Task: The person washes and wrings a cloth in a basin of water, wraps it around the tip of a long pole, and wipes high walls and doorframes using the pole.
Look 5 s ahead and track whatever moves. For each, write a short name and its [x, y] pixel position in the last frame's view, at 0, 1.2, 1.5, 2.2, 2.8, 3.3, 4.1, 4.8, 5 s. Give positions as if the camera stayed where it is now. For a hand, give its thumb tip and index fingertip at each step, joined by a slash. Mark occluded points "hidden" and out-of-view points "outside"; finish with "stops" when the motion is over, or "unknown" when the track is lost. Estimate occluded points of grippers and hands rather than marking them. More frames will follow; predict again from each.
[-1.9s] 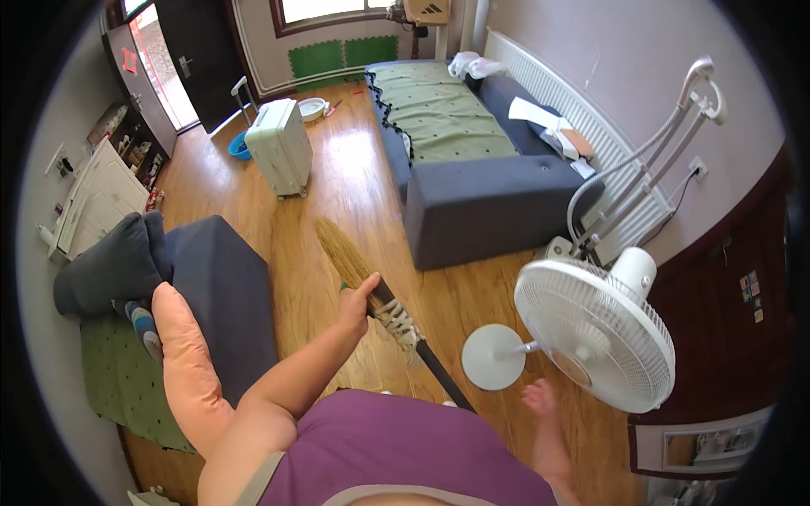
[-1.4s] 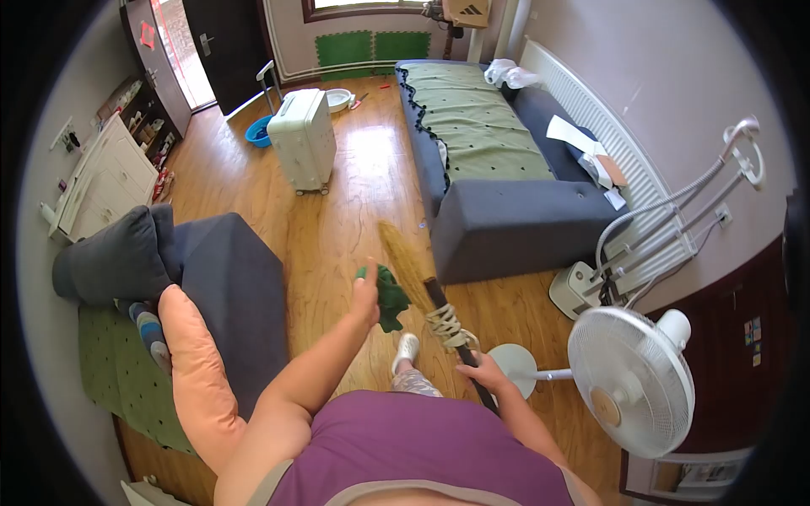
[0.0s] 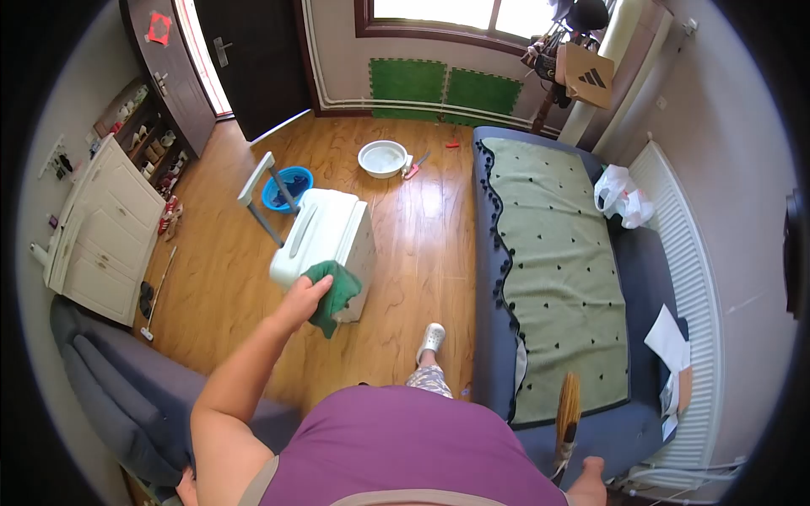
green cloth: [334, 293] [383, 112] [385, 108] [379, 151] [381, 169] [383, 157] [379, 161] [387, 149] [385, 145]
white pump soap bottle: [408, 164] [408, 164] [408, 164] [408, 164] [412, 162] [425, 147] [410, 128] stops
left hand: [330, 278]/[339, 283] [380, 109]/[381, 116] [383, 104]/[382, 111] [379, 151]/[380, 158] [387, 175]/[385, 178] [380, 149]/[377, 152] [379, 166]/[366, 167] [386, 138]/[385, 137] [395, 146]/[391, 143]
right hand: [589, 456]/[588, 460] [478, 144]/[479, 145] [452, 132]/[452, 135] [411, 165]/[413, 167] [408, 171]/[411, 174] [432, 156]/[436, 155] [410, 139]/[410, 137] [392, 146]/[385, 152] [391, 139]/[383, 145]

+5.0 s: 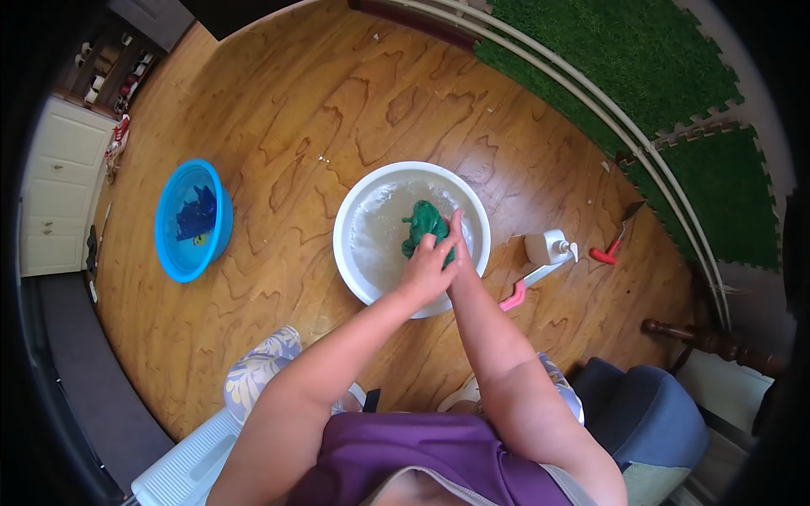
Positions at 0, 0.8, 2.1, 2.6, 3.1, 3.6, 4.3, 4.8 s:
green cloth: [427, 228] [407, 254] [423, 239] [405, 230] [412, 227] [409, 237] [433, 231] [432, 257]
left hand: [452, 263]/[452, 236] [374, 231]/[366, 230] [426, 229]/[419, 234] [396, 231]/[403, 214] [393, 250]/[385, 235] [435, 259]/[433, 264] [459, 250]/[455, 229] [441, 235]/[436, 238]
right hand: [463, 208]/[427, 211] [432, 244]/[437, 236] [420, 228]/[409, 230] [427, 231]/[412, 215] [452, 230]/[443, 214] [426, 237]/[426, 240] [462, 212]/[433, 217] [430, 219]/[415, 227]

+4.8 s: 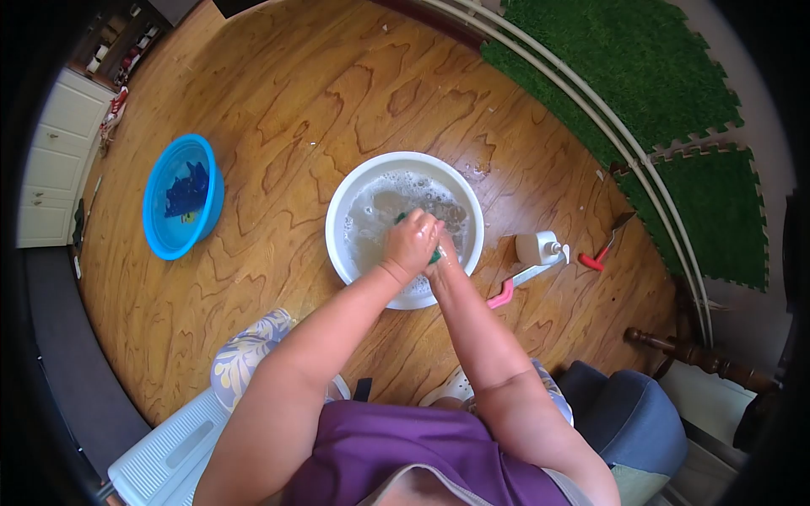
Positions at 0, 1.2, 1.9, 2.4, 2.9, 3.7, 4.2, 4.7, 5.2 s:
green cloth: [428, 247] [433, 225] [448, 224] [449, 226] [438, 233] [415, 231] [430, 227] [447, 247] [430, 234]
left hand: [439, 225]/[434, 227] [429, 232]/[424, 214] [465, 248]/[457, 243] [443, 230]/[438, 225] [429, 212]/[426, 213] [377, 192]/[400, 201] [458, 253]/[455, 243] [444, 236]/[436, 225] [432, 223]/[425, 217]
right hand: [427, 209]/[412, 216] [456, 203]/[425, 202] [443, 213]/[428, 220] [436, 214]/[425, 215] [430, 217]/[417, 218] [455, 219]/[435, 211] [448, 214]/[430, 216] [438, 213]/[425, 218] [426, 218]/[415, 222]

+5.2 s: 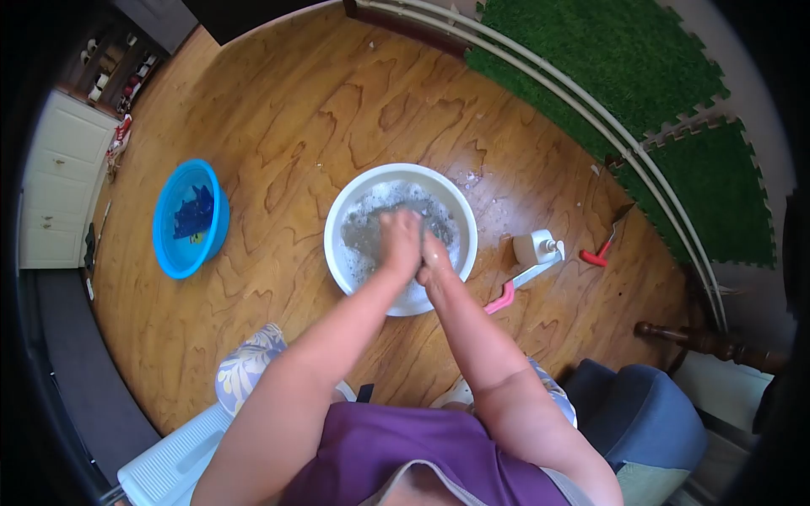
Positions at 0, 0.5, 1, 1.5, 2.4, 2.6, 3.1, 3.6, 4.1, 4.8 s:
green cloth: [421, 240] [406, 264] [392, 218] [390, 213] [394, 230] [398, 235] [395, 232] [423, 236] [408, 238] [413, 224]
left hand: [422, 229]/[416, 224] [403, 214]/[401, 219] [348, 208]/[342, 211] [352, 214]/[348, 205] [395, 251]/[390, 249] [390, 233]/[395, 234] [367, 199]/[385, 203] [452, 258]/[448, 252] [408, 186]/[406, 196] [422, 185]/[421, 164]
right hand: [417, 225]/[407, 230] [410, 221]/[399, 229] [432, 212]/[432, 212] [436, 230]/[431, 214] [421, 233]/[420, 228] [404, 230]/[403, 225] [445, 206]/[411, 205] [434, 221]/[412, 225] [431, 230]/[413, 233] [431, 229]/[409, 224]

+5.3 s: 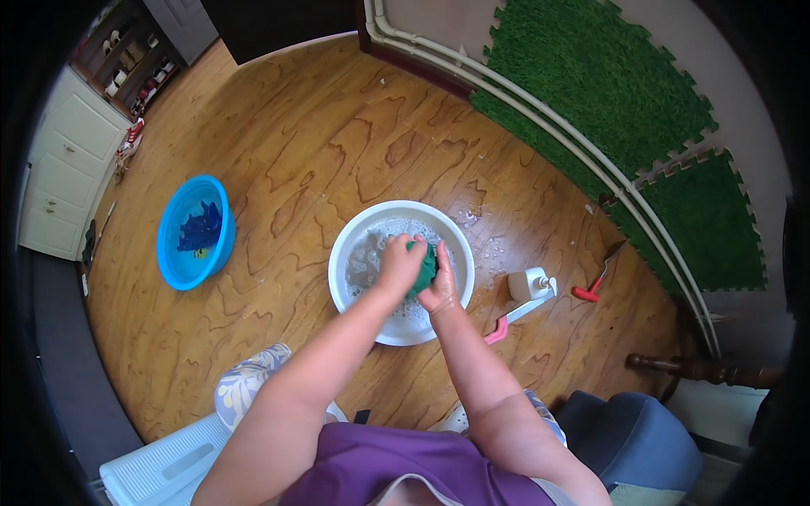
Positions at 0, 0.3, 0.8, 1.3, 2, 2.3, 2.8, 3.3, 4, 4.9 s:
green cloth: [424, 267] [430, 263] [423, 276] [414, 283] [434, 274] [432, 279] [397, 270] [394, 257] [396, 272] [390, 262]
left hand: [429, 252]/[430, 248] [450, 289]/[446, 281] [423, 267]/[421, 267] [417, 249]/[412, 258] [458, 293]/[459, 282] [422, 265]/[428, 258] [367, 229]/[374, 237] [383, 242]/[384, 240] [358, 252]/[362, 228] [368, 243]/[386, 256]
right hand: [448, 241]/[420, 237] [442, 249]/[427, 254] [428, 257]/[415, 262] [418, 257]/[406, 260] [436, 254]/[428, 258] [429, 258]/[417, 259] [424, 247]/[403, 255] [418, 247]/[412, 253] [424, 249]/[434, 244] [417, 249]/[415, 248]

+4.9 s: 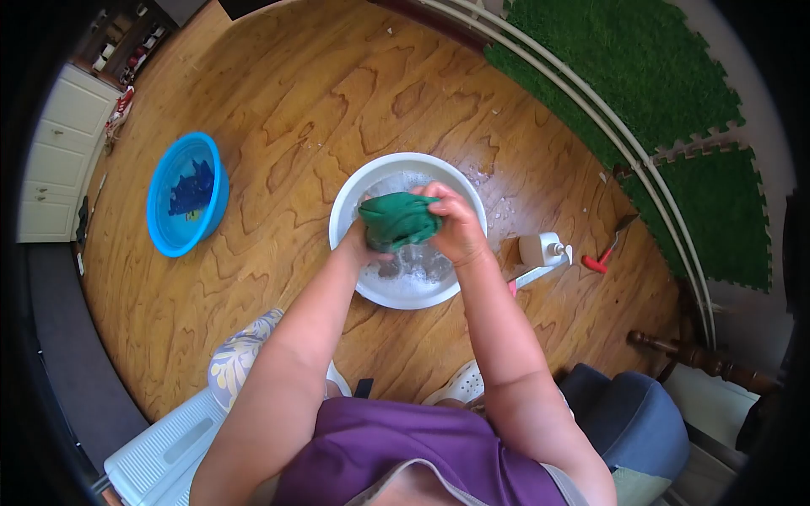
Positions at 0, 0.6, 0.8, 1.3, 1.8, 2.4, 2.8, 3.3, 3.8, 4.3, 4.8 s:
green cloth: [399, 220] [443, 220] [438, 220] [410, 244] [407, 229] [412, 221] [416, 219] [427, 223] [443, 236] [447, 231] [447, 224]
left hand: [374, 199]/[393, 213] [470, 267]/[475, 252] [463, 259]/[467, 251] [402, 201]/[398, 209] [379, 222]/[369, 218] [383, 188]/[396, 194] [426, 177]/[423, 188] [438, 180]/[438, 192] [460, 257]/[452, 248] [449, 235]/[442, 236] [448, 237]/[447, 232]
right hand: [434, 207]/[430, 206] [475, 198]/[435, 202] [455, 201]/[432, 206] [425, 211]/[409, 214] [435, 249]/[436, 235] [446, 202]/[429, 194] [445, 233]/[435, 224] [447, 218]/[425, 211] [458, 216]/[437, 214] [458, 217]/[440, 217] [445, 213]/[435, 215]

